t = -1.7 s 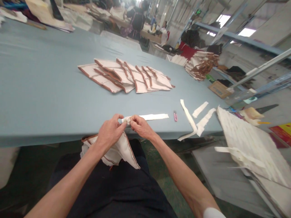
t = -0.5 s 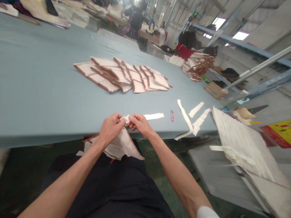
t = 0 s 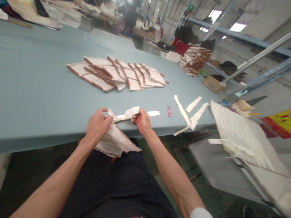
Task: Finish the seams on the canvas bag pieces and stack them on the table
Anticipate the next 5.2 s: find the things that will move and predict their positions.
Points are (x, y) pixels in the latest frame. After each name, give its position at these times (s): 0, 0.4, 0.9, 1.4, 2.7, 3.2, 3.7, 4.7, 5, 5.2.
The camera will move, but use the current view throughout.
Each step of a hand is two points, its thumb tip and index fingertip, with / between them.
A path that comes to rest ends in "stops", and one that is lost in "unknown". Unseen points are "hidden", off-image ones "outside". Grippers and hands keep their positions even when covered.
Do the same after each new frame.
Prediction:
canvas bag piece with brown trim: (114, 142) (109, 148) (109, 148) (109, 148) (82, 162) (99, 185) (99, 190) (99, 204) (86, 202) (83, 204)
stack of white tape strips: (133, 116) (122, 120) (119, 120) stops
white tape strip: (130, 113) (124, 115) (121, 115) (131, 112) (98, 126) (103, 139) (110, 153) (96, 167) (99, 174) (98, 184)
left hand: (112, 114)/(109, 112) (99, 122)/(92, 115) (77, 127)/(77, 126) (107, 135)/(109, 122) (104, 139)/(102, 138) (113, 159)/(118, 146) unknown
right hand: (136, 105)/(135, 112) (133, 107)/(133, 113) (131, 109)/(130, 114) (143, 100)/(141, 104) (98, 112)/(109, 130) (101, 130)/(102, 154) (131, 154)/(130, 167) (95, 165)/(97, 172) (96, 170)/(103, 179) (93, 181)/(101, 190)

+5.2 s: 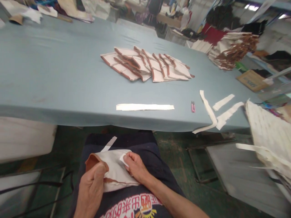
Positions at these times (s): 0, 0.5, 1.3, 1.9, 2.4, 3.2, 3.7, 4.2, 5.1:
canvas bag piece with brown trim: (114, 170) (113, 169) (122, 160) (120, 162) (122, 160) (116, 150) (120, 163) (122, 165) (133, 174)
white tape strip: (123, 158) (125, 158) (125, 145) (124, 146) (123, 145) (132, 147) (123, 161) (124, 157) (133, 171)
left hand: (105, 162)/(104, 178) (108, 179)/(108, 188) (122, 143)/(128, 147) (121, 147)/(124, 153) (123, 144)/(126, 152) (123, 148)/(126, 149) (117, 154)/(123, 159) (122, 154)/(125, 158) (120, 156)/(125, 155)
right hand: (120, 155)/(125, 163) (123, 152)/(127, 161) (126, 142)/(130, 150) (122, 145)/(126, 150) (125, 142)/(128, 148) (125, 144)/(132, 149) (120, 148)/(125, 157) (124, 141)/(119, 139) (125, 154)/(135, 159)

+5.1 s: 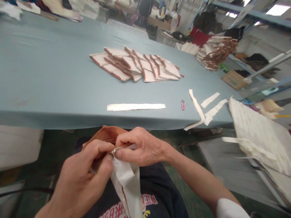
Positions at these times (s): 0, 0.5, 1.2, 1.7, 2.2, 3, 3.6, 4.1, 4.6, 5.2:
canvas bag piece with brown trim: (123, 173) (121, 172) (120, 175) (115, 174) (119, 168) (119, 143) outside stops
canvas bag piece with brown trim: (107, 67) (107, 67) (107, 67) (107, 67) (107, 67) (107, 67) (107, 67) (107, 67) (107, 67) (97, 64)
white tape strip: (125, 171) (122, 169) (126, 179) (125, 178) (124, 173) (57, 111) (3, 61) stops
left hand: (109, 156)/(114, 155) (107, 156)/(117, 156) (114, 164)/(106, 180) (108, 163)/(97, 181) (113, 159)/(108, 175) (149, 151)/(133, 161) outside (69, 100)/(68, 99) (91, 100)/(91, 105) (94, 87)/(98, 95)
right hand: (114, 153)/(124, 158) (104, 143)/(121, 154) (118, 159)/(123, 165) (118, 159)/(124, 166) (116, 155)/(120, 161) (152, 123)/(152, 128) unknown

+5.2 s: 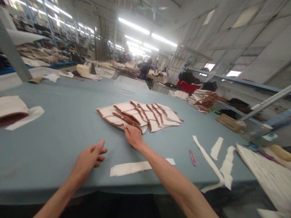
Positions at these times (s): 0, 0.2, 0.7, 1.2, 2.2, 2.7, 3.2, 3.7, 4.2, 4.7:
canvas bag piece with brown trim: (111, 117) (113, 118) (115, 120) (111, 123) hidden hidden hidden outside outside outside
pile of canvas bag pieces: (145, 116) (145, 116) (145, 115) (142, 117) (76, 146) (74, 150) (77, 145) stops
left hand: (105, 141)/(105, 149) (117, 127)/(118, 131) (122, 125)/(120, 126) (117, 122)/(115, 123) unknown
right hand: (124, 132)/(127, 128) (123, 135)/(125, 133) (159, 122)/(162, 118) (156, 124)/(159, 122) (92, 164)/(98, 147) (73, 191)/(58, 180) unknown

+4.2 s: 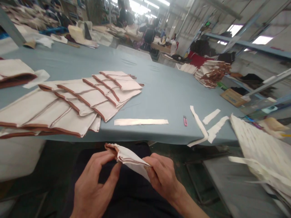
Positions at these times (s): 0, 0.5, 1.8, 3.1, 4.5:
canvas bag piece with brown trim: (131, 161) (117, 177) (120, 175) (112, 178) (114, 173)
left hand: (115, 161)/(115, 158) (111, 170)/(110, 182) (131, 169)/(126, 182) (109, 163)/(107, 178) (121, 156)/(117, 164)
right hand: (147, 166)/(141, 165) (124, 176)/(125, 171) (123, 171)/(131, 173) (114, 176)/(120, 175) (118, 168)/(120, 169)

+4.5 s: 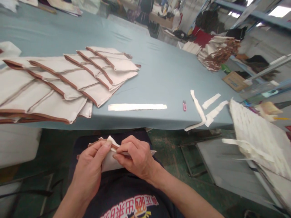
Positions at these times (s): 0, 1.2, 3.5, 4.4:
canvas bag piece with brown trim: (111, 157) (113, 158) (122, 151) (122, 151)
left hand: (115, 142)/(113, 150) (106, 144)/(107, 158) (123, 122)/(120, 112) unknown
right hand: (113, 154)/(116, 155) (123, 121)/(118, 115) unknown

